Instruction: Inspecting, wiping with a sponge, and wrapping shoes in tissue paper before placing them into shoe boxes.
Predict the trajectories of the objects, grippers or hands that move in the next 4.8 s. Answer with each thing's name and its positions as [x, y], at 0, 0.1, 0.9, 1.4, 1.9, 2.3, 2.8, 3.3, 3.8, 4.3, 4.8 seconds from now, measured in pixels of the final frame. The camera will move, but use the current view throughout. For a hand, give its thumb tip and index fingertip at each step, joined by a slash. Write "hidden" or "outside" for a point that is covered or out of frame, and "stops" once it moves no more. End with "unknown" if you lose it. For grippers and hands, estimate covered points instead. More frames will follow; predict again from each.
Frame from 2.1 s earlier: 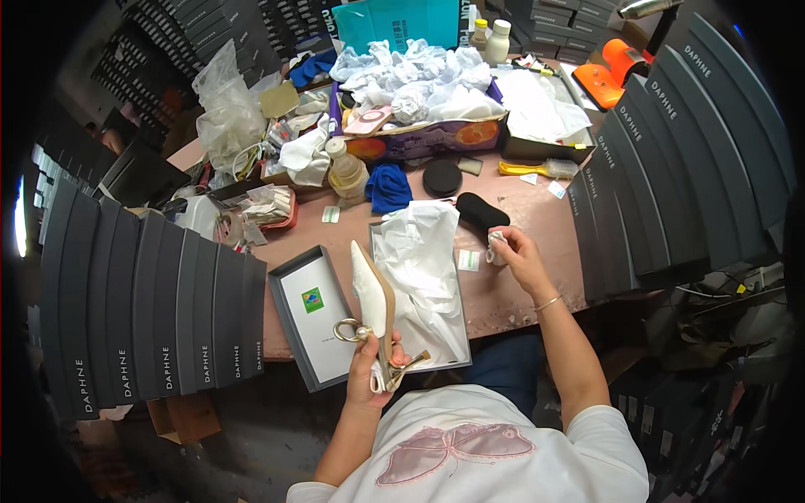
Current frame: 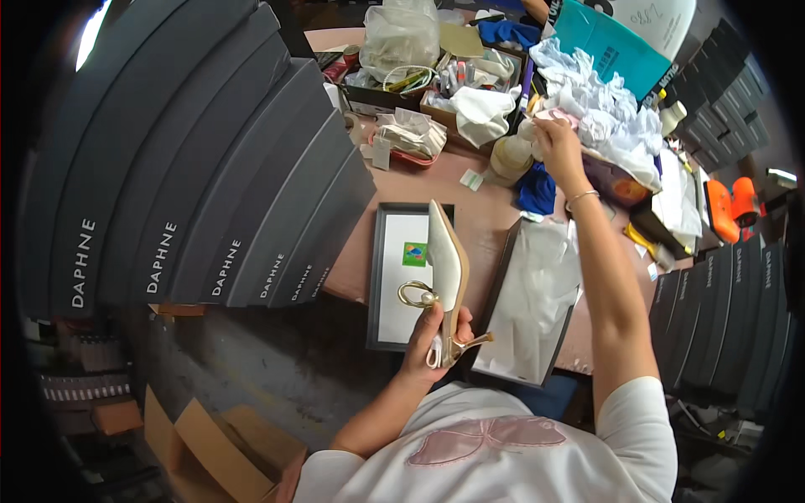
white slingback shoe with gold heel: [447, 277] [446, 293] [507, 342] [500, 339] [495, 340] [503, 335] [485, 327] [497, 320] [493, 317] [489, 320] [489, 324]
small off-white wiping cloth: [533, 132] [519, 186] [507, 380] [496, 407] [500, 392] [505, 391] [482, 416] [499, 404] [497, 399] [489, 387] [482, 403]
left hand: [426, 308]/[461, 318] [428, 317]/[466, 331] [487, 370]/[500, 364] [485, 370]/[495, 362] [480, 365]/[490, 362] [483, 364]/[498, 365] [465, 345]/[491, 356] [465, 338]/[499, 352] [465, 344]/[497, 356] [466, 347]/[491, 353] [463, 351]/[492, 355]
right hand: [536, 130]/[534, 118] [533, 196]/[534, 187] [506, 399]/[513, 388] [501, 410]/[505, 403] [503, 400]/[509, 395] [504, 406]/[514, 401] [486, 430]/[490, 425] [505, 409]/[505, 401] [505, 413]/[509, 409] [493, 404]/[494, 397] [488, 409]/[492, 402]

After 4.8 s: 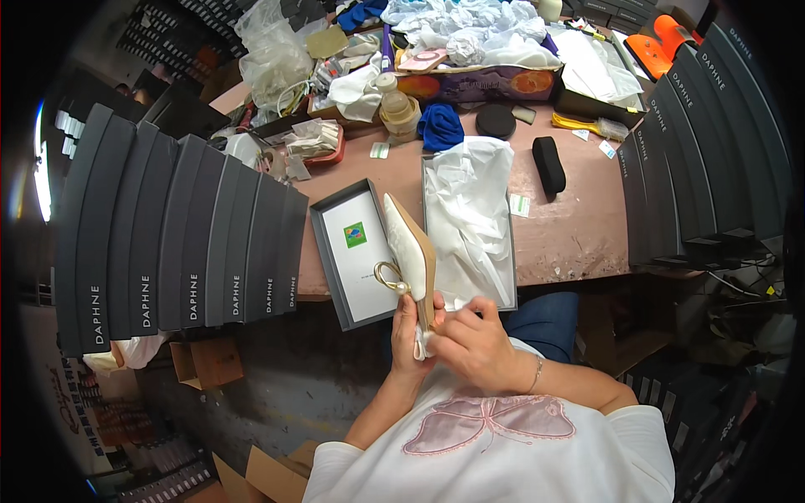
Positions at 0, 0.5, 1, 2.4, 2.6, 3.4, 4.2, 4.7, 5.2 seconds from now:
white slingback shoe with gold heel: [414, 263] [414, 265] [418, 263] [429, 263] [436, 262] [425, 260] [421, 270] [417, 273] [406, 272]
small off-white wiping cloth: [428, 340] [426, 332] [422, 306] [458, 330] [448, 340] [439, 366] [427, 325] [436, 349] [421, 353]
left hand: [398, 296]/[432, 291] [401, 298]/[428, 287] [399, 295]/[429, 289] [396, 279]/[437, 278] [402, 282]/[435, 274] [389, 286]/[437, 291] [392, 303]/[437, 272] [396, 310]/[440, 274] [381, 309]/[431, 269]
right hand: [439, 345]/[435, 336] [437, 339]/[436, 331] [436, 332]/[433, 320] [464, 349]/[463, 335] [453, 350]/[450, 338] [448, 377]/[448, 369] [439, 339]/[432, 326] [445, 354]/[440, 345] [439, 373]/[431, 365]

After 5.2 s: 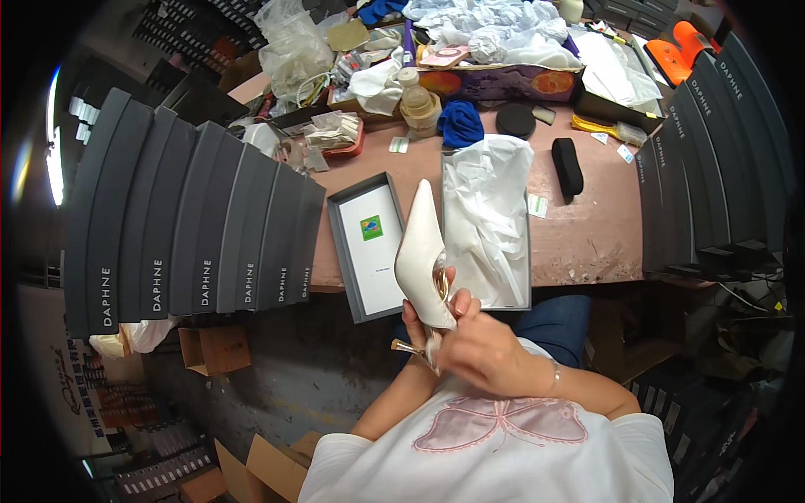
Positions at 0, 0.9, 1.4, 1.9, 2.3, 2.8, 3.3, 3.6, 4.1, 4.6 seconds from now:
white slingback shoe with gold heel: [424, 267] [421, 272] [435, 271] [427, 263] [420, 257] [399, 234] [376, 216] stops
white slingback shoe with gold heel: hidden hidden hidden hidden hidden hidden hidden [475, 219] [416, 239] [452, 218]
small off-white wiping cloth: [435, 348] [438, 361] [449, 367] [476, 357] [463, 311] [586, 192] [606, 178] stops
white tissue wrapping paper: [488, 243] [488, 243] [488, 243] [488, 243] [488, 243] [488, 243] [478, 228] [464, 225] [408, 242] [430, 270]
left hand: [397, 302]/[449, 264] [419, 290]/[452, 266] [423, 291]/[472, 277] [422, 271]/[433, 256] [434, 281]/[423, 258] [407, 276]/[405, 245] [439, 269]/[417, 233] [496, 287]/[454, 243] [392, 262]/[398, 247] [390, 269]/[413, 251]
right hand: [452, 369]/[445, 361] [451, 378]/[444, 366] [453, 382]/[446, 369] [476, 372]/[473, 363] [478, 327]/[471, 317] [585, 170]/[584, 162] [464, 251]/[478, 236] [482, 240]/[481, 225] [484, 254]/[482, 227] [450, 340]/[444, 326]

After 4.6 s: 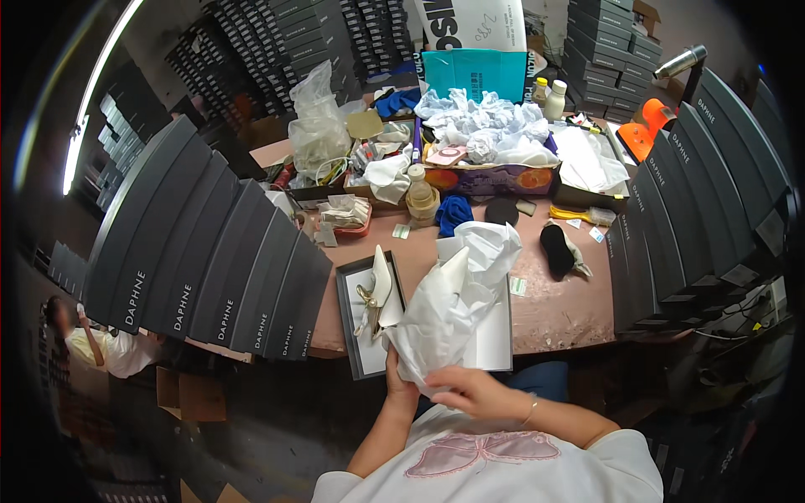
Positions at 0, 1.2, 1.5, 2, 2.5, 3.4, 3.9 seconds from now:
white slingback shoe with gold heel: [443, 296] [495, 351] [457, 330] [453, 327] [422, 328] [428, 385] [438, 379]
white tissue wrapping paper: [428, 329] [444, 337] [463, 318] stops
crumpled white paper shoe stuffing: hidden [502, 354] [463, 329] [484, 306] hidden hidden hidden
left hand: [388, 336]/[407, 323] [487, 362]/[498, 335] [452, 334]/[464, 322] [432, 327]/[452, 322] [408, 328]/[422, 316] [400, 344]/[406, 334] [416, 337]/[426, 325]
right hand: [442, 390]/[437, 378] [521, 326]/[525, 305] [467, 348]/[462, 329] [478, 323]/[477, 319] [467, 303]/[464, 295] [411, 391]/[416, 376] [423, 379]/[436, 366]

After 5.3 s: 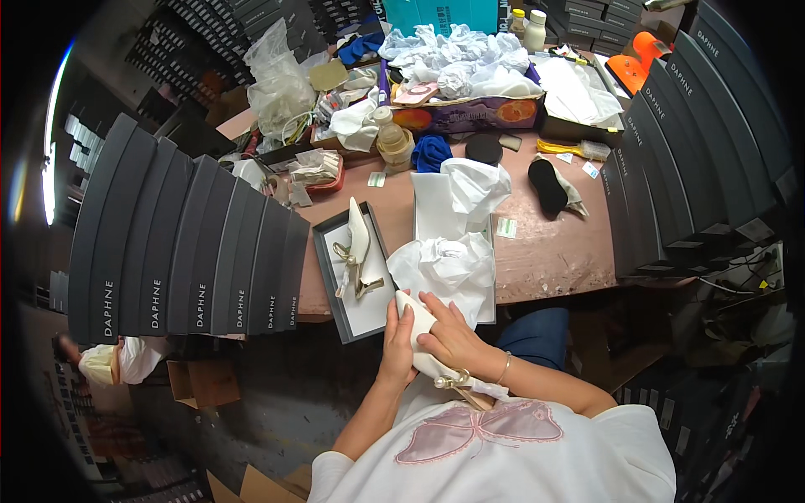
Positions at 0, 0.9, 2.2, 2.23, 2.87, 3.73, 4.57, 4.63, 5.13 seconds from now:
white slingback shoe with gold heel: [429, 347] [421, 335] [426, 313] [425, 312] [430, 313] [405, 288] [414, 287] [414, 286] [442, 290]
left hand: [403, 305]/[409, 290] [394, 292]/[403, 280] [431, 344]/[399, 301] [434, 344]/[402, 299] [436, 346]/[414, 296] [393, 293]/[424, 278] [397, 291]/[439, 273] [397, 289]/[439, 270] [384, 307]/[408, 291]
right hand: [414, 338]/[416, 328] [406, 357]/[412, 322] [453, 300]/[447, 280] [450, 319]/[442, 301] [446, 330]/[431, 315] [447, 363]/[434, 337] [437, 362]/[425, 345] [441, 357]/[431, 345] [513, 263]/[500, 281]

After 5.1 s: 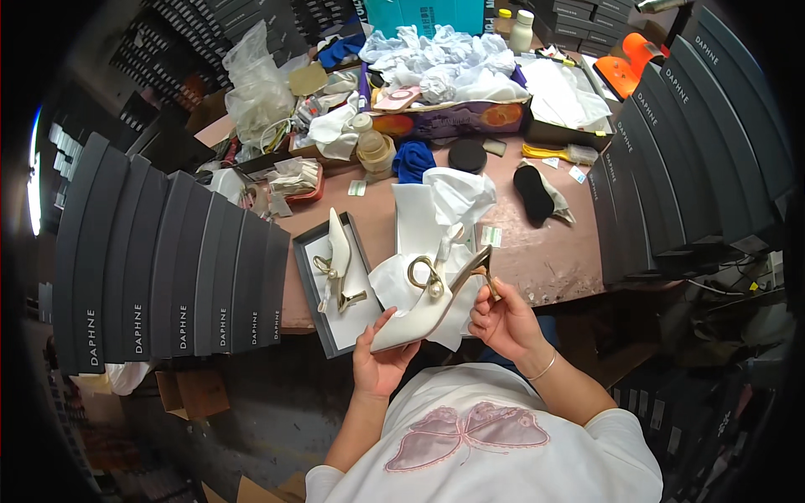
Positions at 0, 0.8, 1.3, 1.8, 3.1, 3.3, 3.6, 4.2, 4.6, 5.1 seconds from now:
white slingback shoe with gold heel: [425, 308] [433, 345] [447, 348] [439, 347] [434, 382] [434, 384] [431, 388] [421, 387] [428, 395] [422, 382]
small off-white wiping cloth: [558, 205] [558, 205] [528, 171] [505, 184] [438, 321] [428, 333] [428, 331] [526, 320] [453, 318] [466, 336]
black oblong sponge: [533, 195] [533, 195] [533, 195] [517, 215] [512, 199] stops
left hand: [367, 327]/[390, 309] [413, 351]/[431, 295] [453, 328]/[462, 300] [449, 319]/[460, 298] [427, 347]/[428, 327] [425, 351]/[429, 331] [422, 353]/[428, 332] [415, 355]/[436, 337] [422, 370]/[446, 346] [390, 353]/[431, 333]
right hand: [497, 279]/[484, 298] [468, 322]/[469, 353] [533, 171]/[535, 163] [507, 189]/[510, 181] [444, 339]/[440, 330] [440, 340]/[435, 333] [443, 334]/[439, 327] [532, 278]/[525, 274] [464, 316]/[461, 307] [455, 324]/[449, 322]

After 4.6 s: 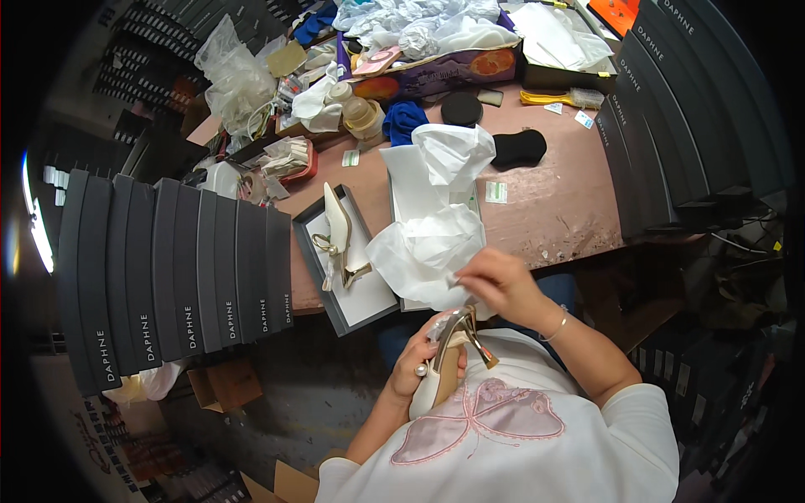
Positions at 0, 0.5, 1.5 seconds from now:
white slingback shoe with gold heel: [438, 368] [430, 355] [387, 333]
small off-white wiping cloth: [460, 284] [471, 304] [458, 307]
left hand: [430, 343]/[455, 315] [393, 327]/[439, 302] [368, 313]/[394, 294]
right hand: [469, 283]/[465, 273] [462, 291]/[455, 289] [467, 266]/[461, 259]

